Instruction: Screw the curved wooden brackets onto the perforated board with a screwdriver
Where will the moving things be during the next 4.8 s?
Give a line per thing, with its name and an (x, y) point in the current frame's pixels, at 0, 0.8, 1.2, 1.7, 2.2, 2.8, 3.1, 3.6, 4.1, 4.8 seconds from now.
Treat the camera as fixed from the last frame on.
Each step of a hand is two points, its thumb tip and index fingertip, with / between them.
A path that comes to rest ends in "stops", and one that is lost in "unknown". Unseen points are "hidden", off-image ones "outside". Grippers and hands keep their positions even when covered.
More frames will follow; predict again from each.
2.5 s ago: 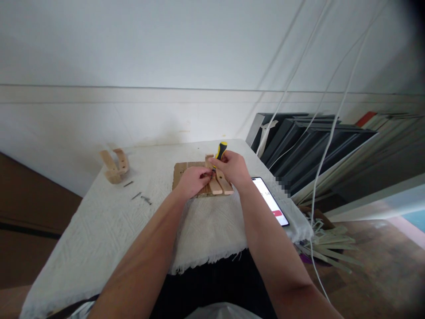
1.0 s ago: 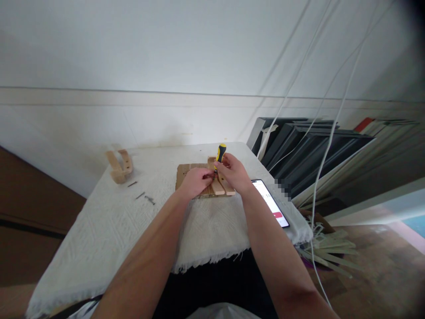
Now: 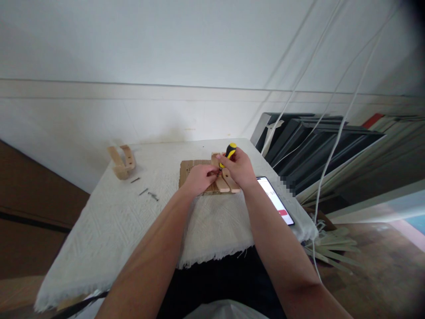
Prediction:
right hand: (219, 156)/(221, 156) (218, 156)/(221, 155) (218, 165)/(216, 160) (217, 161)/(223, 158) (220, 159)/(222, 158) (221, 156)/(222, 156) (221, 159)/(221, 156) (219, 160)/(221, 158) (223, 162)/(220, 157) (224, 156)/(221, 155)

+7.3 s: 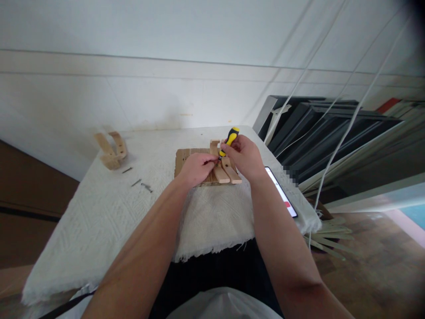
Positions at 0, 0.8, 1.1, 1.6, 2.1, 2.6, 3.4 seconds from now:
right hand: (219, 145)/(226, 145) (218, 147)/(224, 145) (218, 146)/(225, 142) (220, 144)/(220, 152) (223, 143)/(222, 153) (223, 143)/(223, 154) (225, 142)/(219, 143)

